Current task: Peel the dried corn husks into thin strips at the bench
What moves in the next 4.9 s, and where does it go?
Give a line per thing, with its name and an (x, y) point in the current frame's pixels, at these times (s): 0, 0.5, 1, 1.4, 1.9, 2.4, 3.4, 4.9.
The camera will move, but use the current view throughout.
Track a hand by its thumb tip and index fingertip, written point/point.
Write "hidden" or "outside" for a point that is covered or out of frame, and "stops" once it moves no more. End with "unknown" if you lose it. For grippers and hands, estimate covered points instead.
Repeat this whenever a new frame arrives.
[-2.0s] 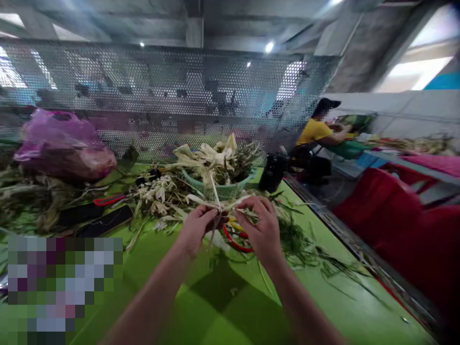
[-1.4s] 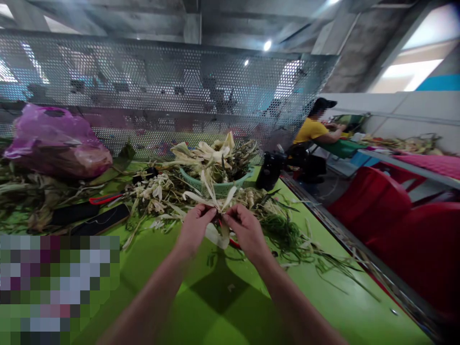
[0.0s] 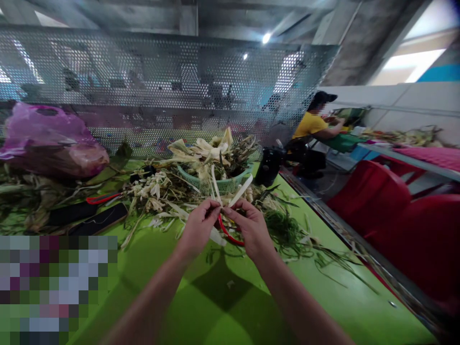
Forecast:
left hand: (222, 208)/(224, 211) (226, 212)/(225, 216) (226, 212)/(226, 218) (229, 216)/(230, 221) (231, 214)/(226, 215) (232, 216)/(227, 219) (228, 213)/(227, 215) (221, 210)/(220, 214)

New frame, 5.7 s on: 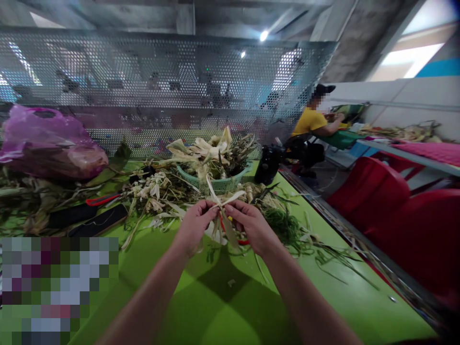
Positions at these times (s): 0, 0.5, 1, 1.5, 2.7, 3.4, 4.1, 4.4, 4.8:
bundle of pale dried corn husk strips: (221, 207) (224, 211) (218, 209) (215, 208) (200, 203) (218, 204) (214, 209) (217, 209) (216, 206)
left hand: (222, 208)/(220, 211) (226, 211)/(225, 216) (218, 208)/(218, 211) (218, 205)/(212, 211) (203, 198)/(197, 202) (219, 206)/(215, 210) (214, 214)/(213, 214) (220, 217)/(224, 214) (219, 209)/(219, 214)
right hand: (226, 207)/(222, 209) (227, 209)/(228, 208) (221, 214)/(226, 217) (221, 213)/(225, 213) (209, 229)/(197, 226) (226, 205)/(226, 207) (220, 214)/(223, 209) (226, 207)/(225, 201) (226, 207)/(229, 199)

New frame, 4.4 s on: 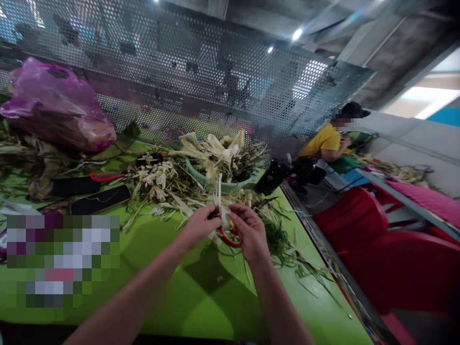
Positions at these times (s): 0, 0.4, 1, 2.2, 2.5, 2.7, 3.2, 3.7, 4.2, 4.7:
bundle of pale dried corn husk strips: (222, 213) (221, 210) (217, 206) (228, 216) (221, 217) (222, 216) (215, 220) (216, 216) (215, 214) (217, 212)
left hand: (223, 220)/(227, 218) (224, 213)/(223, 217) (219, 207)/(216, 215) (230, 220)/(231, 224) (225, 221)/(227, 226) (227, 225)/(228, 229) (222, 226)/(223, 223) (219, 229)/(220, 221) stops
right hand: (232, 214)/(231, 206) (232, 213)/(234, 205) (225, 215)/(223, 219) (233, 213)/(232, 211) (236, 213)/(236, 210) (227, 218)/(226, 214) (224, 221)/(222, 220) (224, 225)/(218, 225) (221, 225)/(215, 225) (217, 226)/(215, 228)

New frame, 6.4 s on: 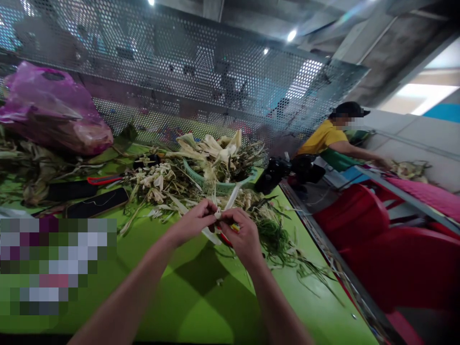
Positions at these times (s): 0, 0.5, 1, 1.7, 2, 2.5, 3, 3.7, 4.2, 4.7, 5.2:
bundle of pale dried corn husk strips: (218, 215) (219, 213) (220, 214) (220, 216) (220, 217) (222, 218) (224, 212) (224, 215) (226, 227) (217, 213) (223, 216)
left hand: (220, 216)/(216, 214) (219, 216)/(214, 213) (216, 221)/(216, 217) (216, 224)/(216, 220) (214, 224)/(217, 219) (217, 227)/(219, 224) (224, 216)/(226, 212) (224, 220)/(227, 217) (232, 236)/(236, 232) (216, 205)/(219, 206) (222, 213)/(224, 219)
right hand: (222, 222)/(219, 221) (224, 220)/(220, 218) (226, 219)/(224, 217) (229, 216)/(228, 215) (225, 218)/(226, 216) (231, 214)/(229, 216) (226, 221)/(222, 218) (234, 212)/(232, 207) (229, 214)/(227, 213) (225, 218)/(225, 218) (230, 213)/(230, 213)

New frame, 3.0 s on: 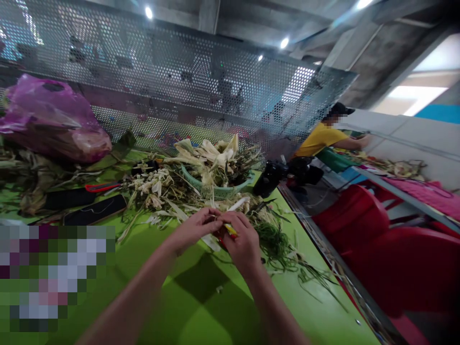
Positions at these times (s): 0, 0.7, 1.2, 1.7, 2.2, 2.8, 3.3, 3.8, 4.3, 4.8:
bundle of pale dried corn husk strips: (221, 217) (221, 220) (224, 232) (215, 218) (221, 221) (223, 225) (231, 233) (215, 213) (209, 214) (215, 213)
left hand: (222, 221)/(224, 217) (222, 225)/(225, 222) (230, 241)/(234, 237) (214, 210)/(216, 211) (220, 218)/(222, 224) (230, 229)/(232, 235) (235, 242)/(236, 247) (216, 210)/(219, 215) (208, 204)/(210, 210) (217, 210)/(217, 213)
right hand: (223, 226)/(219, 223) (231, 216)/(229, 212) (227, 219)/(224, 218) (223, 223)/(223, 223) (228, 218)/(228, 218) (227, 220)/(224, 221) (229, 217)/(221, 218) (225, 221)/(224, 220) (214, 231)/(214, 232) (226, 221)/(226, 219)

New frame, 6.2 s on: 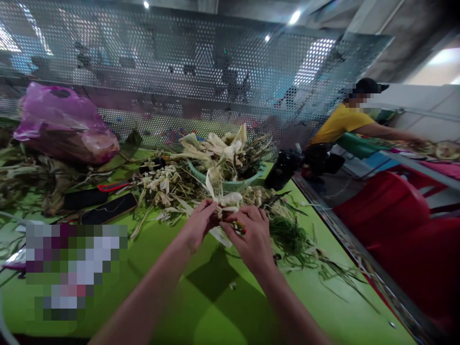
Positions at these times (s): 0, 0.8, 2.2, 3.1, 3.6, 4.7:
bundle of pale dried corn husk strips: (219, 209) (221, 205) (220, 215) (220, 215) (221, 215) (235, 216)
left hand: (220, 203)/(217, 205) (224, 206)/(222, 202) (223, 204)/(226, 211) (223, 206)/(225, 214) (223, 205)/(222, 212) (235, 230)/(237, 226)
right hand: (224, 223)/(228, 222) (221, 224)/(224, 227) (233, 216)/(231, 211) (229, 221)/(233, 225) (229, 222)/(231, 213) (237, 214)/(235, 215)

